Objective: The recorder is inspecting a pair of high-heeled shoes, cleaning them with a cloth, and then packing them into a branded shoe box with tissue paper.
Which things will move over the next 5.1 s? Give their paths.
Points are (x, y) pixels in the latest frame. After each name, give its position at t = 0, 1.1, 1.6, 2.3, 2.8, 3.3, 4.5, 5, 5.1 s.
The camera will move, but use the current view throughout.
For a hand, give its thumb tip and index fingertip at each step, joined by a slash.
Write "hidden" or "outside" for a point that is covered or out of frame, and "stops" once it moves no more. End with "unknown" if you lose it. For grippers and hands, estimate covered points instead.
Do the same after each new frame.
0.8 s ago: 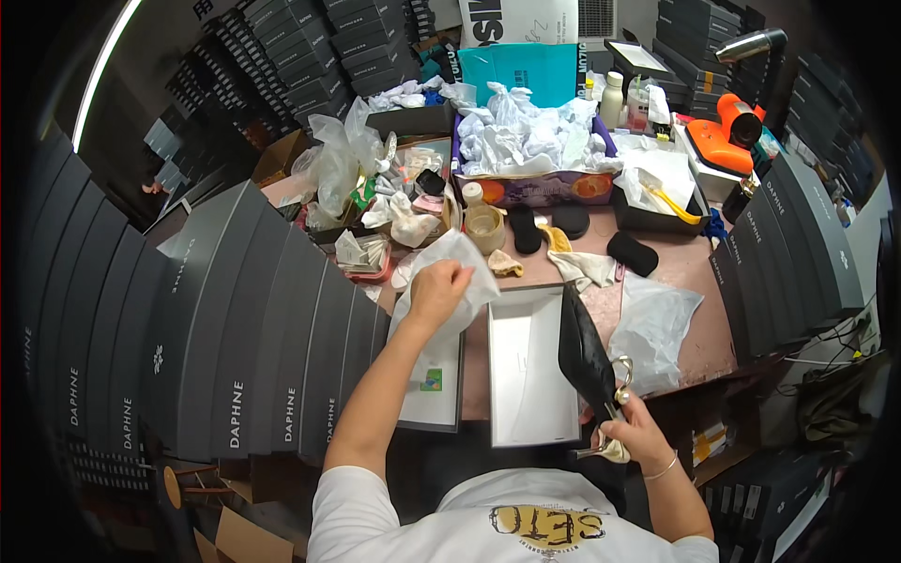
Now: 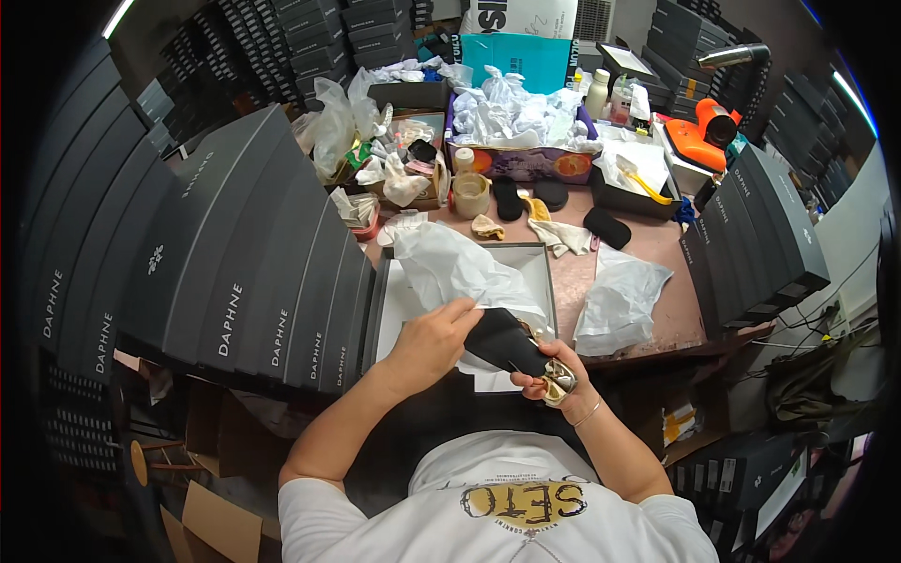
white tissue shoe bag: (453, 270) (434, 315) (633, 354) (529, 293) (529, 293) (529, 293) hidden hidden hidden
white tissue shoe bag: (619, 300) (619, 300) (619, 300) (619, 300) (627, 286) (589, 308) (513, 312) (514, 320) (514, 320)
white divider strip: hidden hidden hidden (487, 273) (478, 286) (484, 316) hidden hidden hidden
gray shoe box lid: (396, 310) (396, 310) (396, 310) (396, 310) (396, 310) (396, 310) (396, 310) (414, 286) (427, 283)
left hand: (456, 339)/(476, 313) (416, 342)/(418, 330) (517, 365)/(530, 354) (475, 308)/(480, 300) (520, 341)/(506, 331) (565, 338)/(566, 310) (509, 366)/(516, 349) (418, 334)/(407, 347) (394, 331)/(410, 331)
right hand: (540, 346)/(517, 331) (447, 391)/(444, 366) (673, 355)/(649, 332) (528, 362)/(535, 326) (674, 279)/(667, 262) (565, 437)/(546, 431) (507, 292)/(517, 258) (554, 328)/(565, 296) (564, 339)/(579, 302)

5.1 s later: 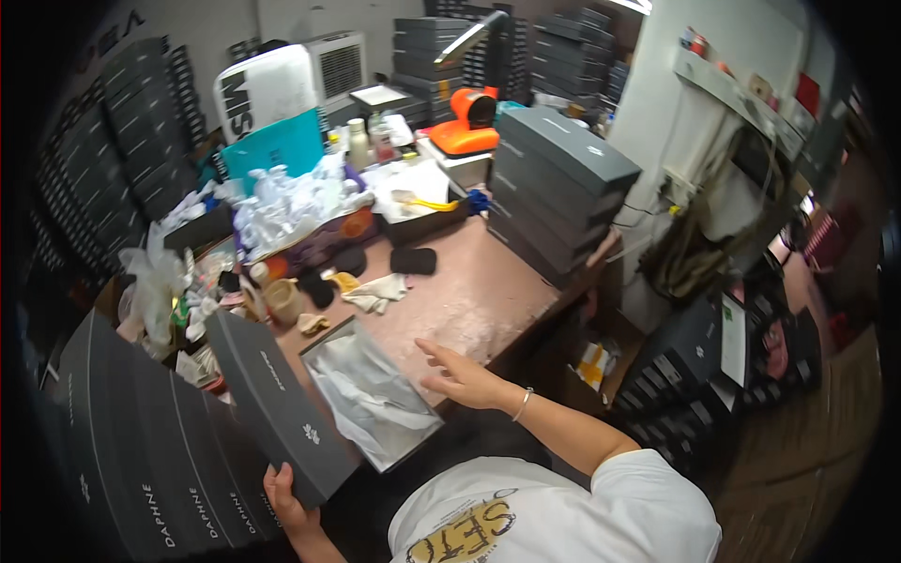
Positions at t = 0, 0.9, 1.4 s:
gray shoe box lid: (279, 405) (388, 305) (542, 91)
gray shoe box with white interior: (370, 396) (504, 210) (559, 136)
left hand: (283, 458)/(296, 450) (336, 373)/(355, 364) (524, 104)/(506, 99)
right hand: (423, 382)/(419, 342) (425, 347)/(420, 303) (628, 346)/(624, 336)

